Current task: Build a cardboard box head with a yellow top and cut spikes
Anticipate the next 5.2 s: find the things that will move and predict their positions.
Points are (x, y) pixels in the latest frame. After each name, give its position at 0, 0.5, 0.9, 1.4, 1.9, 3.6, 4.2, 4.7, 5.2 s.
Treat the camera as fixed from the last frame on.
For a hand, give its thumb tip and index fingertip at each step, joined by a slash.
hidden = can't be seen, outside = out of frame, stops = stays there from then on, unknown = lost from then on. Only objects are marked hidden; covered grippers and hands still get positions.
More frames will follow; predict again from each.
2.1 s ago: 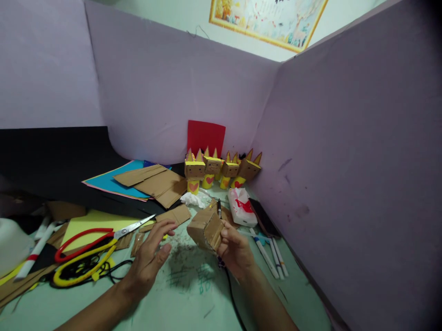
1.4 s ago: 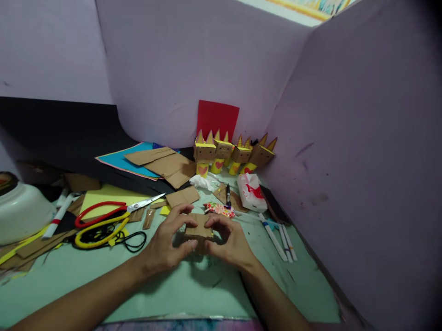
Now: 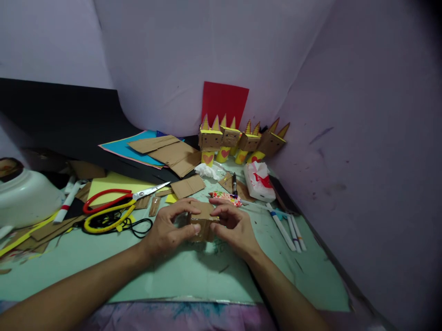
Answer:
small brown cardboard box: (203, 222) (202, 222) (202, 226) (206, 228) (202, 226) (216, 211) (214, 211) (218, 211) (205, 220)
left hand: (198, 228)/(200, 214) (197, 229)/(197, 215) (202, 213)/(201, 211) (205, 250)/(207, 196) (205, 243)/(215, 228) (174, 207)/(177, 206) (162, 186)/(162, 193) unknown
right hand: (211, 227)/(213, 217) (210, 228)/(211, 219) (210, 218)/(212, 213) (215, 214)/(218, 212) (208, 218)/(214, 215) (230, 200)/(227, 200) (230, 201)/(229, 201) (232, 198)/(225, 198) (215, 219)/(219, 211)

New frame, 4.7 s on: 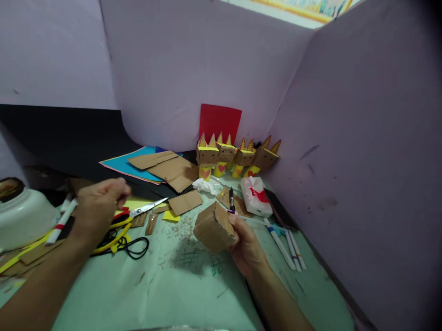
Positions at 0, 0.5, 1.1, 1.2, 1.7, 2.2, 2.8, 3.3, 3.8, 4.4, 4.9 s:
small brown cardboard box: (215, 228) (202, 238) (196, 240) (194, 242) (194, 241) (206, 235) (196, 235) (197, 237) (202, 233) (198, 232) (202, 235)
right hand: (228, 215)/(222, 215) (212, 237)/(216, 228) (203, 254)/(204, 244) (200, 258)/(202, 249) (195, 263)/(207, 223) (205, 252)/(210, 221) (201, 251)/(210, 231) (201, 252)/(211, 233) (199, 258)/(218, 211) (201, 261)/(210, 210) (213, 232)/(205, 218)

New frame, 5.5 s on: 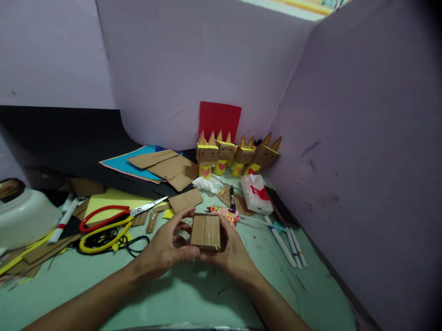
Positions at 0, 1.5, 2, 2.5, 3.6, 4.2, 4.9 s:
small brown cardboard box: (206, 233) (220, 219) (226, 215) (221, 218) (215, 224) (217, 221) (218, 225)
scissors with red and yellow handles: (125, 216) (119, 216) (158, 202) (174, 224) (171, 226) (168, 226) (162, 215)
left hand: (201, 250)/(197, 216) (106, 217)/(119, 204) (165, 202)/(165, 197) (165, 229)/(184, 210) (159, 226)/(178, 211) (160, 225)/(178, 213) (167, 217)/(173, 204)
right hand: (195, 259)/(205, 217) (239, 210)/(222, 203) (243, 210)/(231, 196) (236, 218)/(230, 201) (228, 228)/(223, 203) (232, 223)/(225, 203) (236, 219)/(227, 208)

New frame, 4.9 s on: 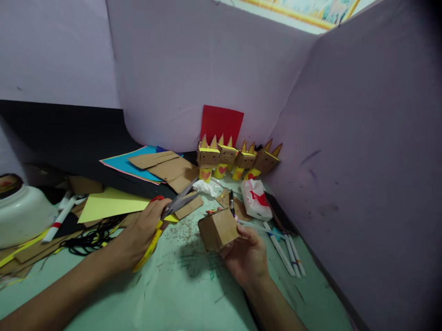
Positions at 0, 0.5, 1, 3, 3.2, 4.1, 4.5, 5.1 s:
small brown cardboard box: (218, 230) (213, 234) (215, 234) (214, 240) (214, 239) (200, 241) (197, 246) (201, 238)
scissors with red and yellow handles: (162, 217) (179, 234) (172, 230) (171, 238) (164, 235) (129, 221) stops
left hand: (166, 220)/(173, 206) (172, 241)/(189, 220) (164, 235)/(182, 213) (154, 241)/(181, 220) unknown
right hand: (236, 225)/(227, 213) (226, 226)/(215, 216) (223, 217)/(211, 218) (225, 223)/(213, 220) (226, 222)/(214, 220) (211, 237)/(211, 225) (205, 243)/(198, 232) (219, 229)/(226, 208)

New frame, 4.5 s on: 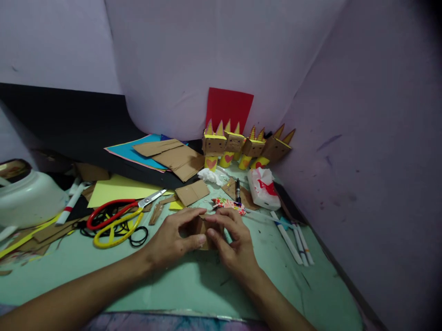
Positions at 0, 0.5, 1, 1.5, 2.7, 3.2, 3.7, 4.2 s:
small brown cardboard box: (202, 232) (205, 224) (201, 222) (205, 230) (212, 223) (197, 232) (214, 217) (202, 218)
left hand: (206, 237)/(209, 212) (206, 229)/(203, 205) (198, 215)/(201, 208) (205, 244)/(204, 209) (194, 204)/(199, 212) (186, 201)/(189, 189) (169, 189)/(182, 177) (203, 238)/(197, 190)
right hand: (210, 229)/(203, 219) (224, 217)/(231, 196) (208, 241)/(219, 198) (205, 243)/(209, 207) (222, 217)/(212, 205) (209, 227)/(205, 204) (233, 206)/(217, 198) (216, 214)/(197, 208)

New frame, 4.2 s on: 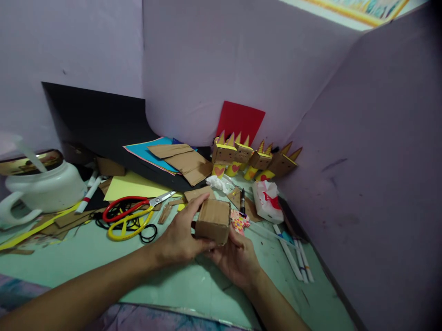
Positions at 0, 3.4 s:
small brown cardboard box: (213, 222) (214, 234)
right hand: (227, 219)/(208, 212) (220, 254)/(220, 218)

